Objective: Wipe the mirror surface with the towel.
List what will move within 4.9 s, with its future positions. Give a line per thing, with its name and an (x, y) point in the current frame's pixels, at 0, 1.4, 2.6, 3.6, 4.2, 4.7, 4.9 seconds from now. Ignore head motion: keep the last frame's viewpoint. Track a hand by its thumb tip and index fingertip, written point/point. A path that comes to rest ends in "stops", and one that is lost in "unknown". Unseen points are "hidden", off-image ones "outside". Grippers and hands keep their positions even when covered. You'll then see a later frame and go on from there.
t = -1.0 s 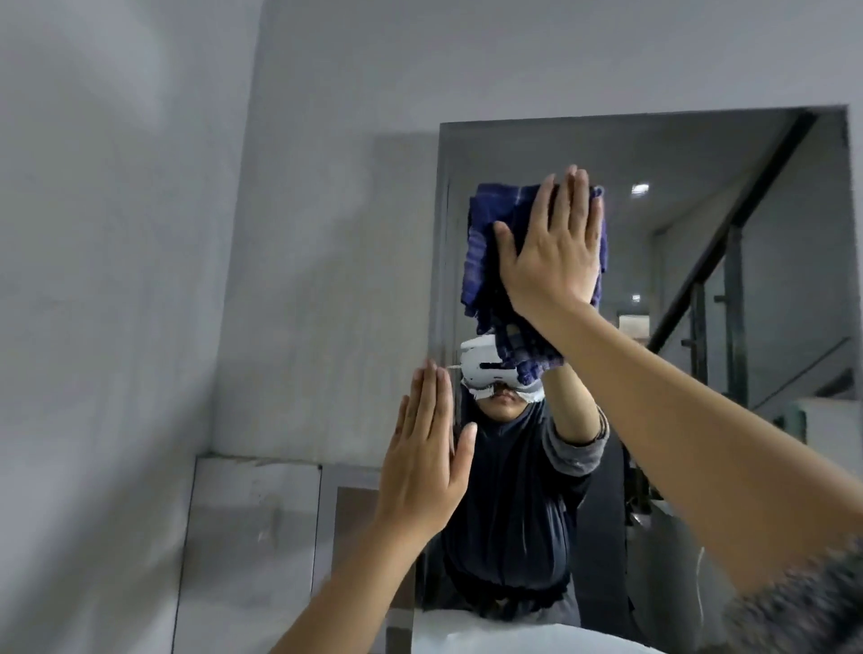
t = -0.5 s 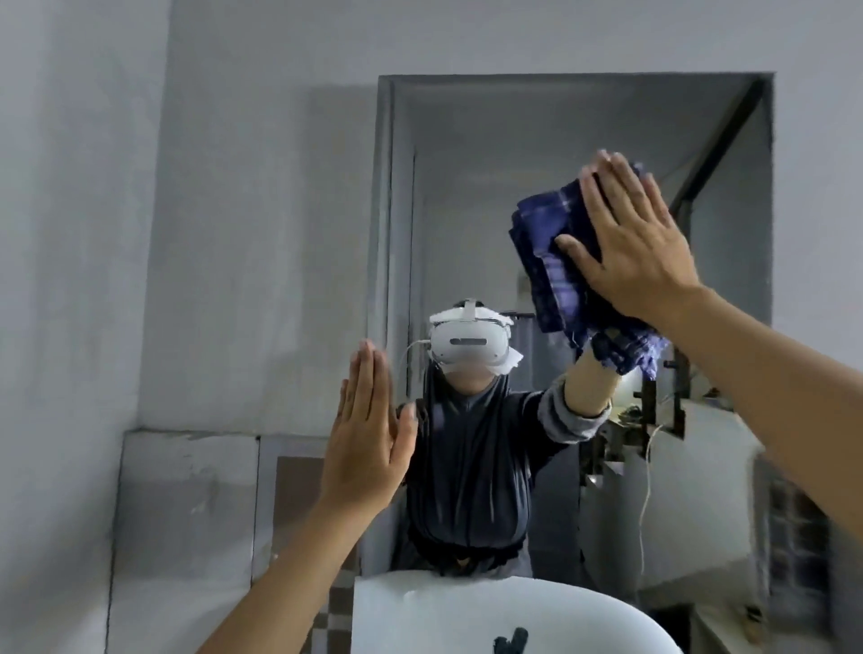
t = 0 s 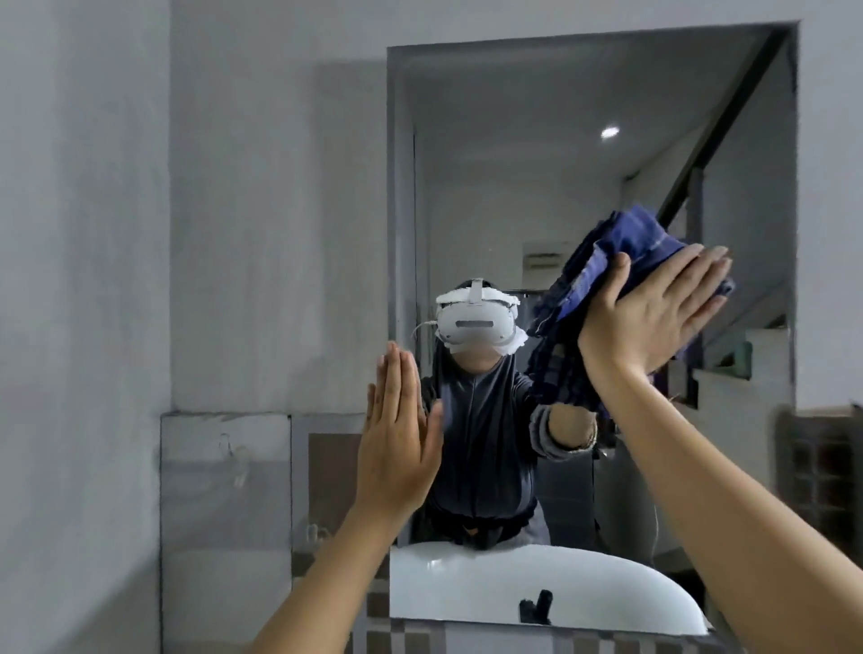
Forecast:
blue plaid towel: (614, 303) (463, 336) (577, 430) (699, 456) (592, 489) (421, 536) (516, 548)
left hand: (439, 403)/(406, 352) (434, 503)/(405, 448) (431, 530)/(398, 473) (418, 498)/(387, 446) (416, 376)/(406, 324) stops
right hand: (624, 254)/(705, 243) (451, 297)/(511, 259) (584, 402)/(644, 387) (717, 421)/(760, 384) (629, 468)/(685, 469) (397, 509)/(400, 458) (473, 534)/(458, 479)

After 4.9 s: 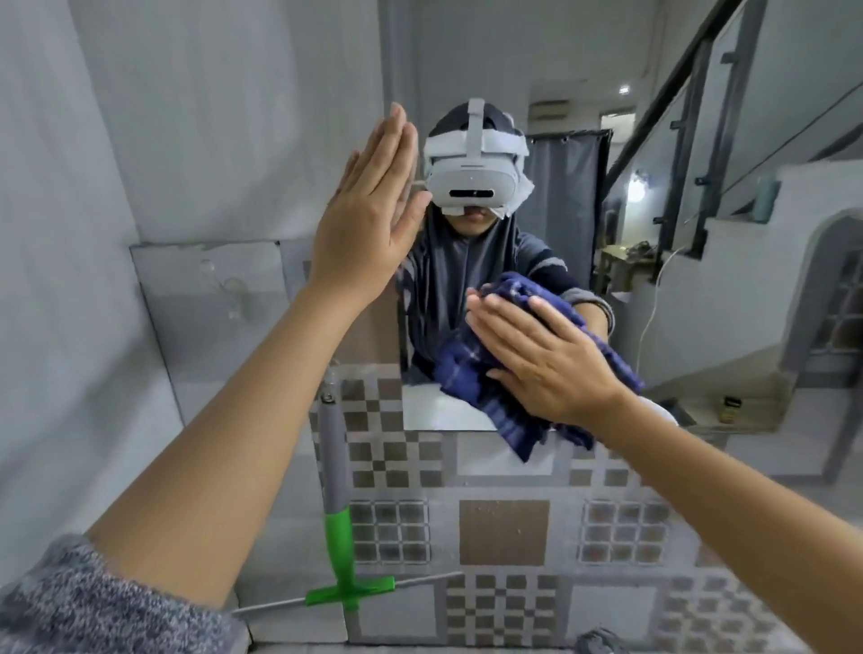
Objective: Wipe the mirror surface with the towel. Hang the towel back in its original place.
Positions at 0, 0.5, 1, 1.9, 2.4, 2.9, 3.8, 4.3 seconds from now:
blue plaid towel: (529, 364) (703, 381) (532, 393) (478, 442) (459, 473) (418, 625) (237, 392) (235, 320)
left hand: (424, 186)/(404, 121) (421, 188)/(403, 131) (430, 224)/(409, 169) (429, 430)/(423, 402) (431, 416)/(437, 404) (345, 607)/(344, 588) (136, 332)/(149, 320) (148, 252)/(166, 241)
right hand: (484, 355)/(469, 303) (766, 360)/(818, 364) (535, 364)/(591, 340) (454, 420)/(455, 377) (481, 451)/(501, 394) (451, 495)/(436, 486) (227, 284)/(227, 283) (237, 227)/(230, 238)

